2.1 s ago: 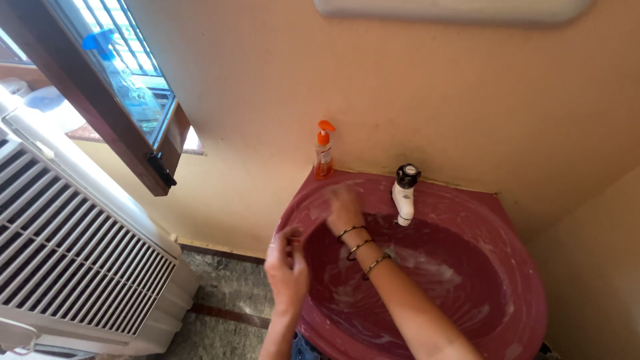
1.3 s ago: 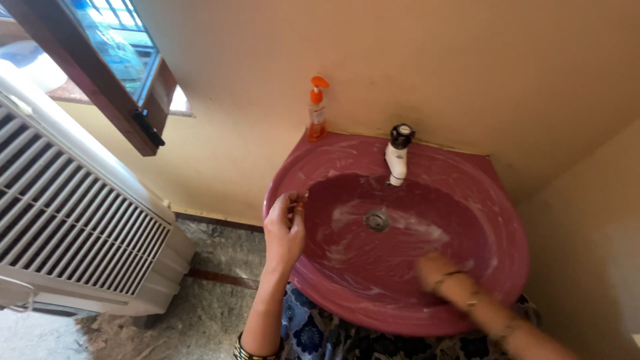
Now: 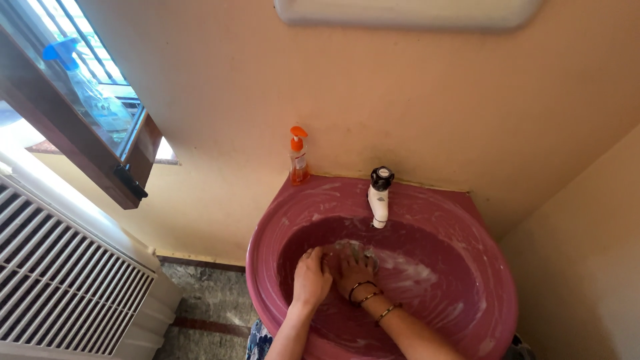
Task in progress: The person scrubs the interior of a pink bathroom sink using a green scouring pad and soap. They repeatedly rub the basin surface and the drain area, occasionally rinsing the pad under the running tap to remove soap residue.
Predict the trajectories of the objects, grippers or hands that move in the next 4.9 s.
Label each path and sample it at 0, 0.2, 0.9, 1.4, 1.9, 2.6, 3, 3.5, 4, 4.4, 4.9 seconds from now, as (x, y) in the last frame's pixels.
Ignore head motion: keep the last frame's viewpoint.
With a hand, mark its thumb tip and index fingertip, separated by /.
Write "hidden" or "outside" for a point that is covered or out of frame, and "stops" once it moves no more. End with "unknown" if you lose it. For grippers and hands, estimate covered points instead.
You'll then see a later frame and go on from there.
green scouring pad: (354, 251) (345, 248) (309, 235) (350, 195) (300, 190) (345, 208) (410, 212) (482, 249) (482, 239) (359, 358) (445, 341)
left hand: (322, 262)/(322, 250) (322, 261)/(322, 248) (311, 246)/(306, 228) (309, 248)/(307, 232) (310, 249)/(307, 232) (309, 248)/(307, 237) (314, 253)/(316, 242) (319, 260)/(319, 248) (321, 262)/(322, 255) stops
right hand: (336, 270)/(339, 255) (311, 286)/(309, 271) (314, 236)/(304, 240) (338, 207)/(335, 191) (300, 205)/(307, 186) (321, 228)/(326, 205) (384, 220)/(397, 208) (424, 240)/(473, 239) (458, 253)/(468, 232) outside/(358, 359) (435, 359)/(425, 341)

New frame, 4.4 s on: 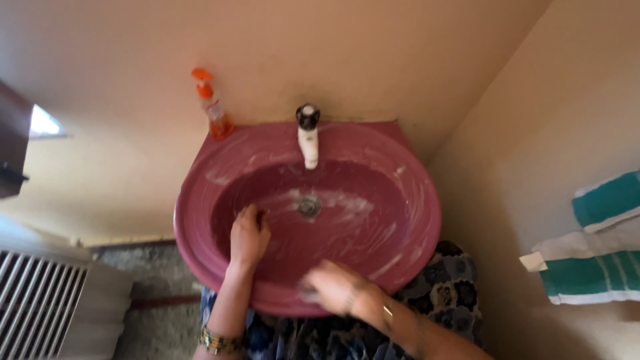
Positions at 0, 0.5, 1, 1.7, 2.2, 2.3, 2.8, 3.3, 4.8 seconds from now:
green scouring pad: (309, 293) (381, 260) (258, 268) (321, 238) (345, 215) (349, 211) (344, 203) (324, 252) (284, 261)
left hand: (263, 214)/(261, 214) (262, 214)/(261, 211) (241, 188)/(244, 185) (269, 211)/(270, 205) (269, 211)/(270, 207) stops
right hand: (307, 298)/(309, 295) (373, 276)/(366, 265) (257, 276)/(256, 266) (326, 252)/(326, 243) (342, 245)/(342, 232) (331, 248)/(330, 236) (339, 240)/(338, 233) (345, 253)/(343, 253) (295, 268)/(293, 259)

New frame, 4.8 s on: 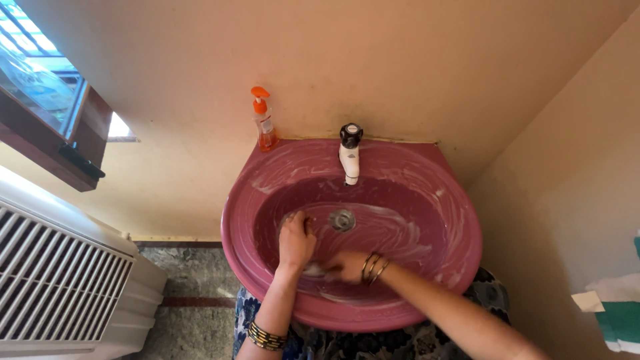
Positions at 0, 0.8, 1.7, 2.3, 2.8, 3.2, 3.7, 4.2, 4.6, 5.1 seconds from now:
green scouring pad: (316, 269) (324, 253) hidden hidden (310, 201) (327, 180) (287, 185) (265, 182) (299, 159) (257, 240)
left hand: (306, 223)/(307, 218) (307, 223)/(308, 217) (309, 223)/(309, 216) (308, 224)/(310, 215) (309, 225)/(310, 218) (310, 226)/(313, 220) (299, 211)/(300, 206) (294, 208)/(295, 204) (296, 209)/(296, 205) (319, 222)/(317, 207)
right hand: (327, 278)/(325, 269) (329, 268)/(329, 252) (309, 243)/(309, 232) (299, 244)/(299, 235) (314, 226)/(308, 211) (321, 212)/(329, 179) (297, 196)/(288, 177) (272, 195)/(263, 184) (282, 175)/(287, 157) (271, 254)/(252, 244)

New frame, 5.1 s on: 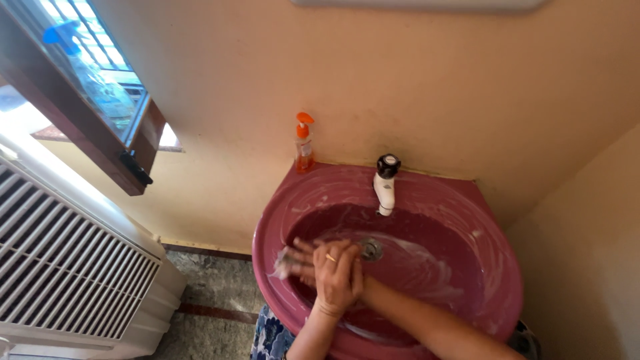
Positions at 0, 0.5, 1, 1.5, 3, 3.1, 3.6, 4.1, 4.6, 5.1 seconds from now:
green scouring pad: (284, 263) (340, 255) (384, 248) (420, 243) (419, 199) (420, 194) (467, 294) (411, 251) (360, 278) (376, 251)
left hand: (351, 254)/(351, 239) (332, 250)/(331, 243) (336, 258)/(335, 254) stops
right hand: (296, 279)/(279, 266) (330, 265)/(332, 249) (390, 296)/(385, 286) (413, 244)/(419, 244) (395, 203)/(411, 191) (407, 203)/(423, 189) (444, 316)/(449, 308) (375, 288)/(377, 278) (370, 291)/(363, 280) (380, 276)/(373, 261)

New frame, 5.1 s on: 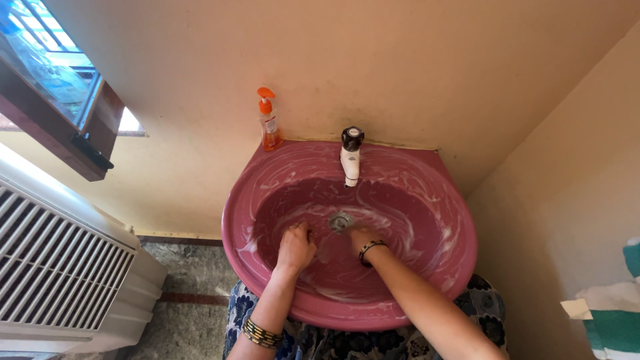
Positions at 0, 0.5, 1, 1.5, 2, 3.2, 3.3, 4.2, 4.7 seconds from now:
green scouring pad: (347, 224) (346, 219) (321, 229) (343, 216) (335, 227) (379, 220) (370, 218) (282, 200) (273, 174)
left hand: (309, 233)/(309, 229) (310, 233)/(309, 229) (308, 232)/(309, 229) (309, 233)/(309, 229) (310, 233)/(310, 229) (310, 231)/(311, 228) (310, 232)/(311, 229) (286, 211)/(282, 203) (289, 208)/(290, 204)
right hand: (351, 247)/(345, 234) (345, 231)/(342, 224) (321, 247)/(311, 230) (343, 234)/(342, 229) (335, 240)/(335, 236) (371, 230)/(372, 228) (355, 246)/(357, 244) (275, 218)/(273, 214) (271, 190)/(273, 170)

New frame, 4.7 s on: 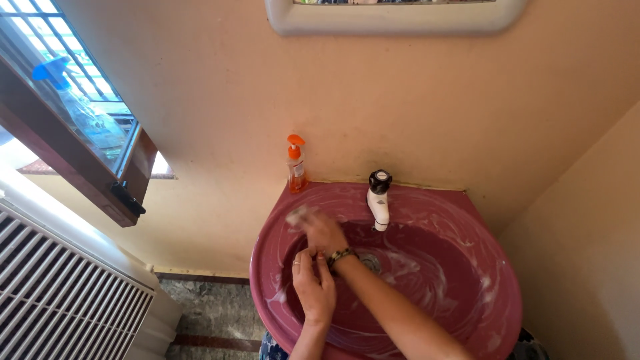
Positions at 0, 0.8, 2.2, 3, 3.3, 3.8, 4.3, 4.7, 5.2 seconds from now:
green scouring pad: (299, 216) (265, 274) (483, 264) (468, 321) (343, 342) (425, 238) (408, 200) (396, 201) (391, 226)
left hand: (319, 255)/(319, 250) (322, 253)/(323, 246) (347, 271)/(347, 266) (347, 269)/(347, 266) (347, 270)/(347, 265) (346, 272)/(347, 268) (347, 273)/(348, 268) (348, 273)/(350, 268) (343, 268)/(341, 264)
right hand: (297, 233)/(299, 212) (275, 295)/(260, 285) (482, 275)/(488, 265) (474, 359)/(467, 333) (363, 357)/(352, 350) (432, 245)/(423, 236) (400, 215)/(399, 198) (397, 216)/(392, 200) (356, 251)/(377, 222)

